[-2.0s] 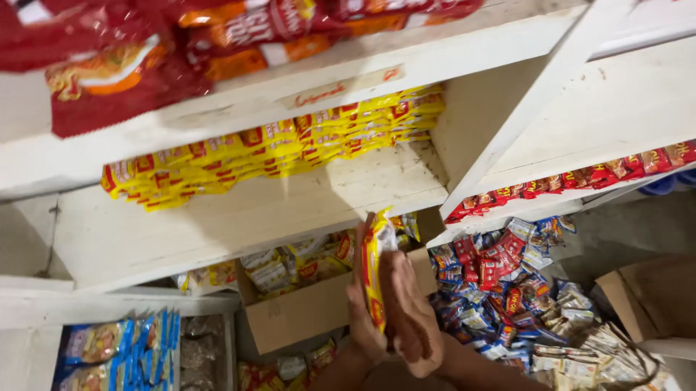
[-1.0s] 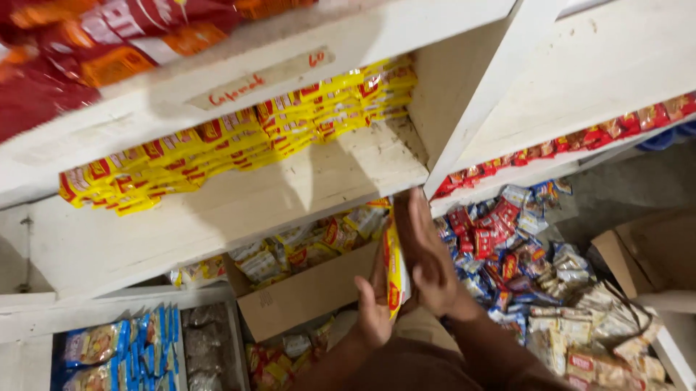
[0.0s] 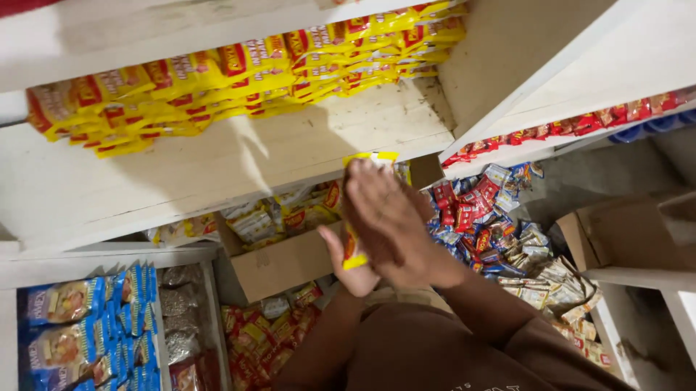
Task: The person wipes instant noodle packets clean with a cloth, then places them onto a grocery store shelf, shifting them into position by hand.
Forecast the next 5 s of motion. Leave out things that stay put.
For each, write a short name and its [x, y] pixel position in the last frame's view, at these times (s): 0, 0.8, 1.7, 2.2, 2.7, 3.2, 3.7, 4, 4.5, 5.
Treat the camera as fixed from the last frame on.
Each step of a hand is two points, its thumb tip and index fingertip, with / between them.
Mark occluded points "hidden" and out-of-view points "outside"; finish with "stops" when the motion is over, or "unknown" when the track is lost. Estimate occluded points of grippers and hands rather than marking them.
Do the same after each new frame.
yellow instant noodle packet: [355, 217] [354, 227] [380, 233] [381, 224] [393, 199] [365, 247] [379, 234] [394, 198] [395, 228] [397, 231]
brown cloth: [372, 230] [397, 245] [408, 231] [420, 214] [382, 251] [410, 223] [424, 227] [402, 254] [429, 216] [427, 231]
left hand: [318, 229]/[359, 187] [371, 240]/[362, 218] [382, 234]/[379, 205] [378, 236]/[378, 208] [377, 236]/[370, 211] [387, 242]/[377, 215] [386, 238]/[379, 218] [396, 233]/[390, 211] [389, 239]/[389, 212] [387, 238]/[389, 217]
right hand: [369, 250]/[352, 181] [418, 190]/[407, 183] [405, 233]/[394, 200] [423, 214]/[410, 190] [384, 267]/[364, 254] [396, 247]/[378, 227] [415, 228]/[411, 199] [394, 252]/[398, 233] [424, 219]/[424, 196] [424, 217]/[424, 195]

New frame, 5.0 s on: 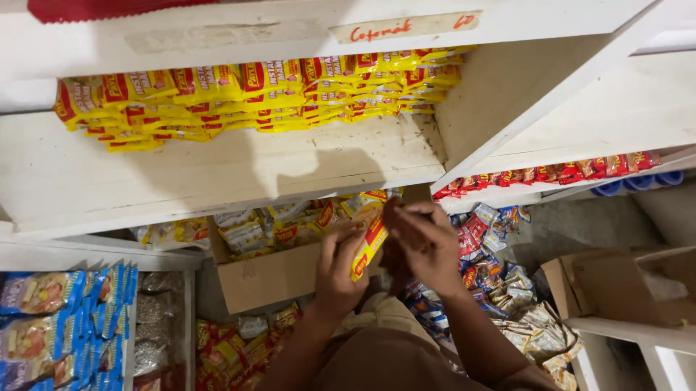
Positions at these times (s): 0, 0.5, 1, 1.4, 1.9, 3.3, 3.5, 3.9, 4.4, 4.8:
yellow instant noodle packet: [369, 245] [367, 222] [385, 239] [382, 240] [341, 231] [347, 238] [351, 227] [363, 245] [364, 228] [369, 239]
brown cloth: [396, 248] [360, 259] [403, 255] [393, 270] [348, 272] [365, 267] [361, 268] [385, 273] [366, 277] [374, 269]
left hand: [359, 253]/[361, 231] [366, 253]/[358, 229] [385, 266]/[387, 246] [377, 277]/[375, 243] [333, 266]/[335, 237] [346, 257]/[334, 231] [344, 248]/[337, 225] [354, 260]/[351, 238] [348, 250]/[354, 225] [371, 267]/[363, 246]
right hand: [394, 235]/[395, 213] [362, 270]/[356, 249] [399, 258]/[396, 234] [388, 275]/[384, 256] [345, 267]/[339, 250] [357, 256]/[353, 237] [354, 271]/[348, 249] [396, 234]/[395, 214] [365, 256]/[365, 238] [368, 273]/[364, 253]

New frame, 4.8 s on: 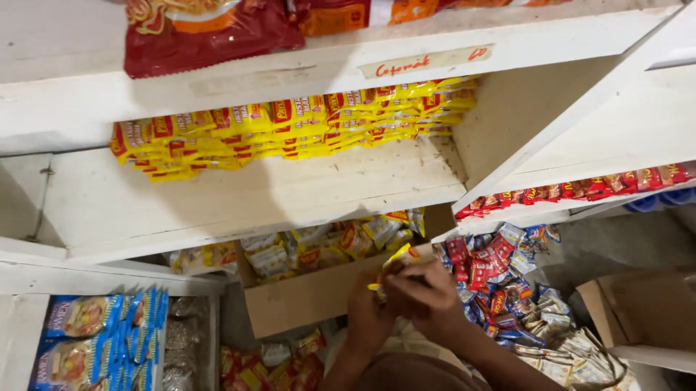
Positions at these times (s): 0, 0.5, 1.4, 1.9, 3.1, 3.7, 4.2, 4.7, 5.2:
yellow instant noodle packet: [398, 261] [390, 266] [467, 248] [447, 268] [388, 263] [352, 252] [380, 236] [370, 260] [365, 262]
brown cloth: [405, 291] [422, 257] [476, 283] [482, 272] [413, 250] [411, 245] [380, 293] [391, 265] [391, 272]
left hand: [400, 289]/[391, 267] [396, 287]/[388, 271] [460, 282]/[464, 256] [451, 289]/[441, 264] [380, 281]/[377, 260] [339, 270]/[340, 251] [363, 269]/[359, 242] [361, 275]/[363, 249] [356, 269]/[357, 248]
right hand: [398, 295]/[394, 274] [415, 259]/[414, 240] [464, 281]/[472, 258] [473, 273]/[478, 250] [412, 254]/[404, 234] [412, 248]/[399, 225] [371, 295]/[362, 271] [386, 264]/[380, 248] [389, 269]/[381, 252]

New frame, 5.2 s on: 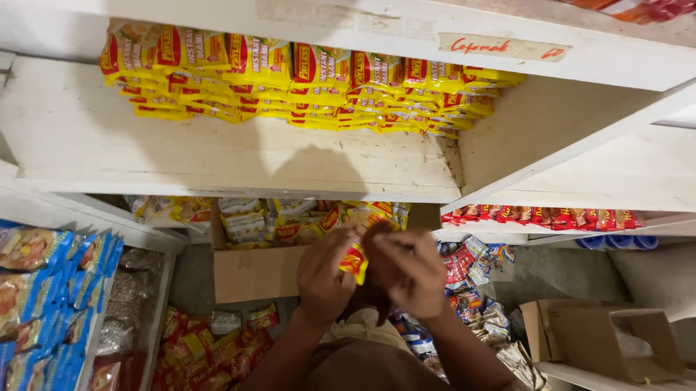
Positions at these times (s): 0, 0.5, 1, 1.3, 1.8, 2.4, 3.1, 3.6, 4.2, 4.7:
yellow instant noodle packet: [355, 250] [350, 236] [354, 244] [352, 264] [376, 243] [365, 263] [370, 258] [400, 233] [372, 268] [351, 228]
brown cloth: [381, 264] [397, 262] [351, 269] [383, 267] [361, 298] [388, 265] [401, 266] [382, 277] [406, 263] [378, 247]
left hand: [342, 256]/[351, 234] [343, 249]/[336, 232] [350, 278]/[341, 241] [347, 281]/[354, 246] [364, 273]/[362, 244] [364, 273]/[370, 243] [370, 271]/[375, 251] [379, 268]/[378, 241] [377, 277]/[368, 262] [345, 233]/[347, 225]
right hand: [378, 260]/[376, 242] [417, 237]/[420, 218] [348, 283]/[342, 259] [388, 249]/[388, 232] [358, 284]/[353, 260] [389, 254]/[392, 236] [404, 252]/[403, 231] [374, 269]/[376, 255] [411, 257]/[406, 242] [377, 268]/[369, 239]

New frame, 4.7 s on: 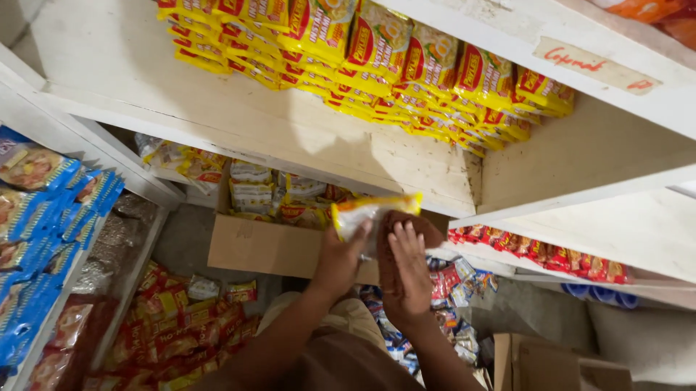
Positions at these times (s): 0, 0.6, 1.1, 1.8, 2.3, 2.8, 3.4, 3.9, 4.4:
yellow instant noodle packet: [372, 220] [377, 245] [388, 255] [399, 221] [404, 250] [384, 227] [417, 215] [408, 219] [393, 232]
brown cloth: [400, 244] [400, 284] [387, 304] [402, 261] [431, 253] [390, 277] [422, 263] [407, 286] [401, 277]
left hand: [367, 224]/[368, 216] [368, 234]/[370, 230] [374, 255]/[383, 241] [366, 242]/[377, 247] [400, 261]/[396, 244] [358, 243]/[358, 250] [393, 255]/[392, 250] [376, 234]/[377, 230] [359, 238]/[361, 236]
right hand: [393, 265]/[395, 234] [431, 234]/[426, 212] [425, 236]/[409, 225] [389, 278]/[395, 253] [422, 255]/[436, 231] [377, 288]/[374, 270] [413, 262]/[438, 236] [402, 279]/[410, 256] [407, 276]/[405, 254]

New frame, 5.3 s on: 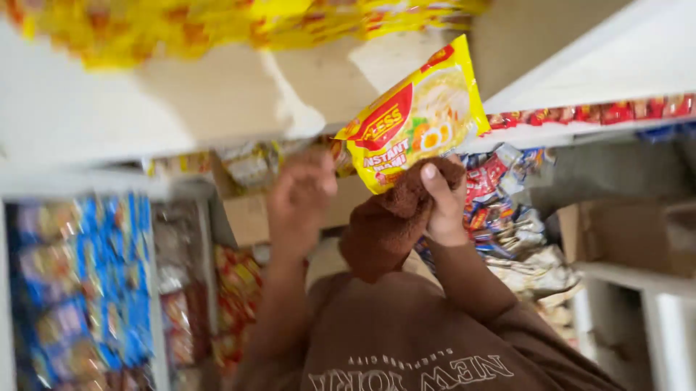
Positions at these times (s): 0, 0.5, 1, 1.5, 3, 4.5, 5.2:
yellow instant noodle packet: [415, 117] [433, 138] [461, 144] [465, 146] [458, 159] [428, 107] [442, 130]
brown cloth: [391, 223] [491, 167] [491, 199] [469, 191] [470, 181] [485, 190] [491, 196]
left hand: [330, 189]/[327, 178] [420, 170]/[408, 134] [436, 176]/[440, 132] [445, 183]/[480, 140] [445, 159]/[453, 139] [390, 106]/[396, 75] [412, 130]/[410, 106]
right hand: [430, 171]/[429, 156] [452, 170]/[461, 159] [466, 186]/[487, 163] [451, 186]/[473, 159] [465, 138]/[467, 132] [459, 160]/[482, 148] [460, 179]/[479, 160]

